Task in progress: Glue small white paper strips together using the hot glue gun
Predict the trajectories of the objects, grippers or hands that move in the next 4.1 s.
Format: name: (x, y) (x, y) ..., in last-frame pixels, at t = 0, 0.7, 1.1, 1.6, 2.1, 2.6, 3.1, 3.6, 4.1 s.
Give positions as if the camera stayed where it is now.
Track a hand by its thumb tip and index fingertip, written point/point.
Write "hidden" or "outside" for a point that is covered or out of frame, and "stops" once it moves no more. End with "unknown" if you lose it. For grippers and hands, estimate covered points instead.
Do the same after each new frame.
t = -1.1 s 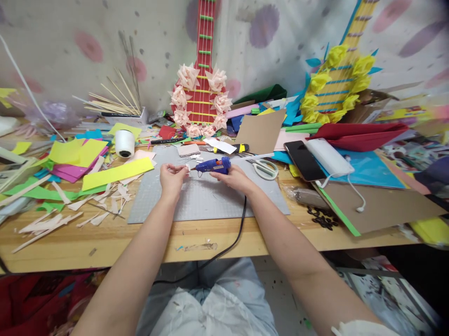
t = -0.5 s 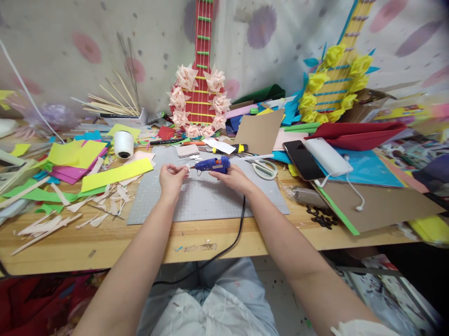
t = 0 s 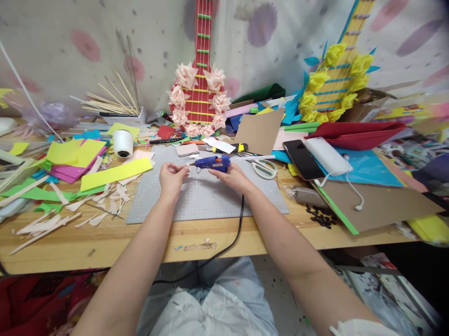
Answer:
blue hot glue gun: (214, 162) (214, 163) (214, 165) (233, 155) stops
right hand: (210, 171)/(210, 168) (210, 171)/(210, 169) (210, 173)/(210, 169) (226, 161)/(229, 161) (227, 163)/(235, 160) (196, 175)/(198, 173) (196, 173)/(193, 169) stops

